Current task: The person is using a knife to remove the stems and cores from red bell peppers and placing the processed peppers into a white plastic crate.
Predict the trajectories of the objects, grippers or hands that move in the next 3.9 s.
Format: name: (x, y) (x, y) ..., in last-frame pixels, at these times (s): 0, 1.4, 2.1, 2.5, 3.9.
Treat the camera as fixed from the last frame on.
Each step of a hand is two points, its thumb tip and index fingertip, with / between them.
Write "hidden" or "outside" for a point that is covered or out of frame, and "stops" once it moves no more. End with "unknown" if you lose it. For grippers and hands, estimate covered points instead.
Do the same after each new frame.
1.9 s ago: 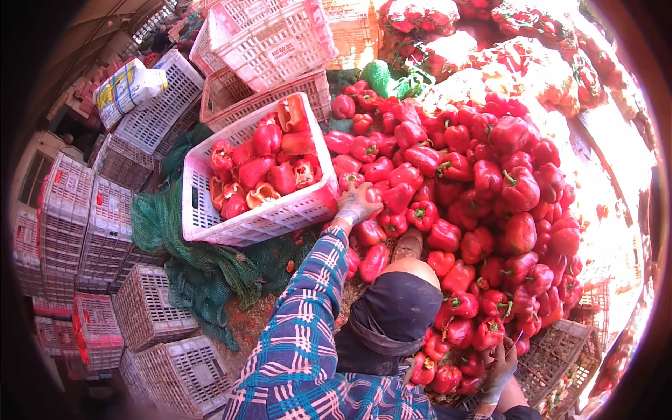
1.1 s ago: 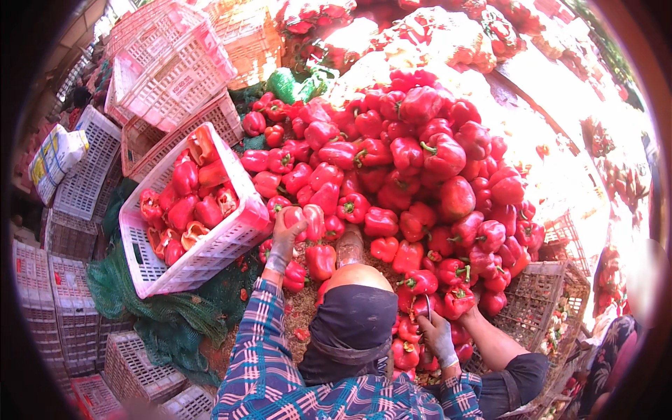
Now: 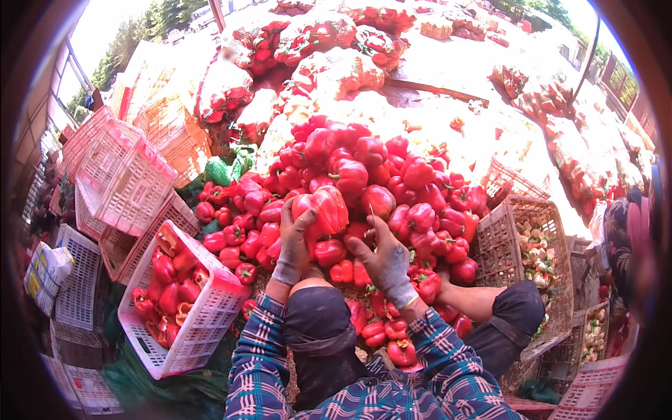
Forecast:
small knife: (373, 218) hidden (308, 243) (295, 241) hidden
red bell pepper: (320, 211) (285, 240) (268, 246) (291, 241) hidden
left hand: (310, 210)/(300, 194) (266, 231)/(278, 223) (240, 251)/(258, 227) (274, 233)/(298, 219) (260, 310)/(249, 309)
right hand: (351, 242)/(370, 221) (226, 179)/(257, 134) (305, 266)/(300, 226) (305, 260)/(292, 234) (426, 247)/(429, 236)

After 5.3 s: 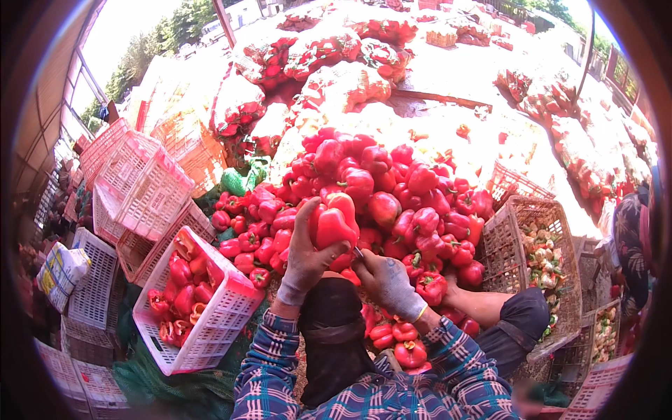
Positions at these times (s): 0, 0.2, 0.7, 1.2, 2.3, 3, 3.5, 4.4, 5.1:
small knife: (359, 254) (371, 250) (407, 264) (418, 256) (423, 309) (412, 293) (424, 325) (417, 321) (440, 299)
red bell pepper: (336, 225) (338, 216) (400, 231) (425, 249) (420, 277) (407, 276) (417, 294) (426, 289) (404, 291)
left hand: (345, 245)/(315, 201) (324, 217)/(322, 195) (381, 226)/(368, 201) (399, 259)/(381, 227) (398, 282)/(396, 269) (390, 280)/(377, 265) (396, 286)/(395, 275) (408, 304)/(406, 280) (386, 280)/(387, 263)
right hand: (355, 263)/(361, 262) (375, 266)/(377, 264) (389, 233)/(391, 209) (396, 248)/(405, 227) (410, 278)/(399, 278) (392, 295)/(407, 273) (416, 292)/(408, 292) (414, 294)/(417, 293) (449, 268)/(449, 264)

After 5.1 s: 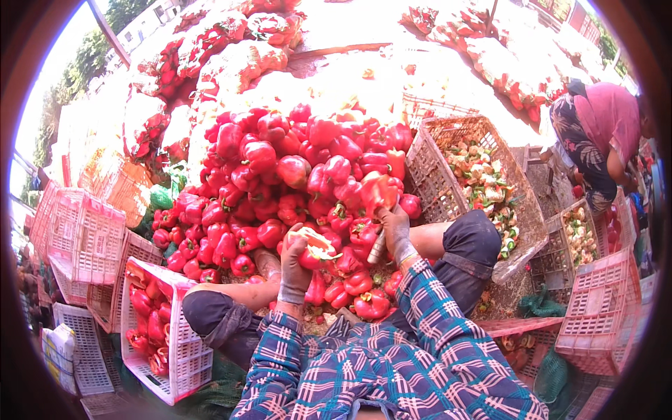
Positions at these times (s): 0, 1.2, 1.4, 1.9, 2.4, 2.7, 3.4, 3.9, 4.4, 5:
small knife: (379, 244) (408, 181) (484, 155) (347, 269) (358, 277) (370, 285) (345, 255) (489, 208) (445, 221) (354, 287)
red bell pepper: (313, 248) (319, 243) (324, 241) (318, 240) (329, 246) (327, 242) (314, 236) (180, 242) hidden hidden
left hand: (309, 241)/(308, 224) (319, 240)/(321, 230) (316, 236)/(315, 224) (320, 240)/(322, 228) (332, 242)/(334, 231) (326, 237)/(328, 227) (311, 232)/(312, 220) (170, 239)/(162, 232) (175, 301)/(165, 298) (298, 264)/(290, 262)
right hand: (377, 210)/(377, 206) (409, 183)/(414, 172) (457, 165)/(470, 143) (348, 284)/(339, 259) (346, 291)/(339, 280) (347, 277)/(342, 271) (341, 271)/(340, 260) (503, 174)/(492, 186) (440, 190)/(436, 191) (344, 284)/(341, 282)

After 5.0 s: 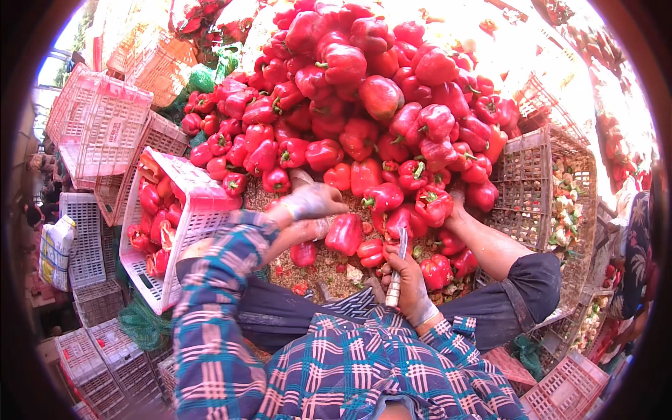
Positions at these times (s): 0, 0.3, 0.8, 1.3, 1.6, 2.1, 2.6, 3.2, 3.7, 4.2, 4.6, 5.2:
small knife: (399, 265) (403, 265) (398, 257) (390, 237) (402, 192) (412, 196) (428, 239) hidden hidden hidden (406, 211) (420, 202)
red bell pepper: (344, 233) (348, 233) (349, 230) (345, 213) (363, 187) (397, 197) (388, 184) (410, 196) (414, 202) (418, 211) (419, 198) (386, 192)
left hand: (345, 209)/(336, 200) (358, 233)/(338, 209) (356, 227)/(334, 205) (346, 207)/(336, 196) (367, 190)/(345, 150) (401, 198)/(376, 153) (378, 174)/(375, 158) (405, 191)/(400, 166) (385, 188)/(402, 174) (393, 194)/(409, 188) (391, 181)/(394, 163) (361, 174)/(371, 151)
right hand: (391, 258)/(387, 250) (395, 258)/(393, 250) (388, 250)/(386, 243) (380, 252)/(379, 249) (397, 217)/(396, 219) (407, 223)/(411, 223) (430, 257)/(434, 256) (413, 216)/(439, 190) (442, 183)/(460, 163) (386, 250)/(402, 221) (385, 238)/(411, 213) (511, 268)/(536, 237)

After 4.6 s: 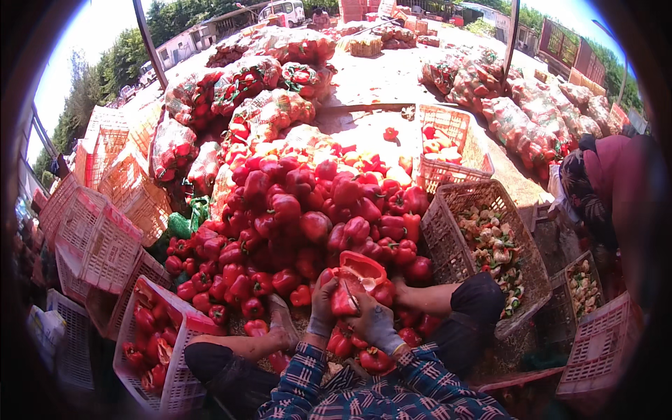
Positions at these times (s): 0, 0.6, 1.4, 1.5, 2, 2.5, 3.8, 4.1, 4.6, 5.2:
small knife: (351, 296) (358, 285) (367, 270) (371, 271) (144, 283) (364, 280) (338, 296) (280, 269) hidden hidden
red bell pepper: (356, 283) (323, 277) (305, 294) (274, 287) (81, 349) hidden hidden hidden hidden hidden
orange-red bell pepper: (256, 329) (256, 329) (256, 329) (256, 329) (256, 329) (256, 329) (218, 279) (243, 265) (306, 269) (327, 291)
left hand: (335, 280)/(335, 268) (306, 272)/(310, 258) (272, 274)/(265, 258) (261, 271)/(250, 253) (93, 344)/(72, 342) (225, 352)/(217, 348) (229, 290)/(205, 268) (282, 279)/(221, 246) (272, 259)/(282, 241) (314, 281)/(305, 265)
right hand: (342, 319)/(356, 297) (425, 287)/(439, 261) (353, 287)/(356, 277) (356, 284)/(358, 275) (143, 303)/(149, 278) (353, 262)/(351, 266) (332, 317)/(331, 309) (280, 292)/(283, 284) (329, 293)/(333, 292) (343, 291)/(351, 250)

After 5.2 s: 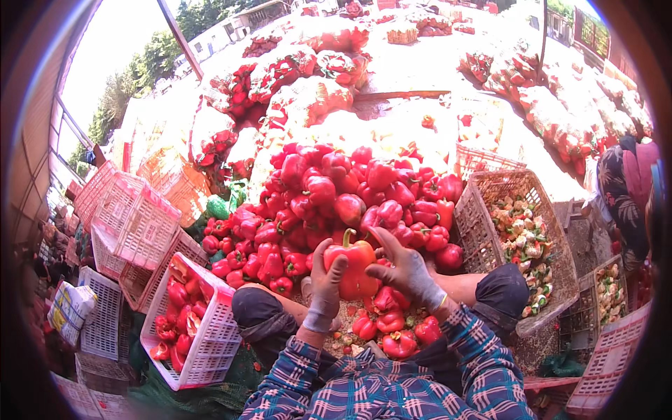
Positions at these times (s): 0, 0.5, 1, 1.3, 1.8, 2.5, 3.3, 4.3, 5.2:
small knife: hidden (398, 283) (310, 173) (197, 269) (342, 278) (357, 245) (474, 214) (417, 310) (352, 257)
orange-red bell pepper: (352, 268) (366, 286) (330, 291) (318, 276) (348, 298) (345, 276) hidden hidden hidden
elongated red bell pepper: hidden hidden hidden hidden hidden hidden hidden (254, 302) (322, 238)
left hand: (341, 258)/(334, 243) (330, 265)/(358, 260) (314, 275)/(345, 264) (302, 281)/(326, 268) (335, 288)/(358, 282) (344, 273)/(352, 264) (247, 322)/(230, 316) (256, 309)/(266, 296) (329, 237)/(307, 216)
right hand: (368, 269)/(380, 231) (384, 275)/(381, 259) (250, 209)/(272, 170) (212, 291)/(204, 260) (355, 296)/(340, 264) (351, 267)/(352, 253) (458, 226)/(462, 219) (406, 301)/(405, 296) (343, 278)/(357, 234)

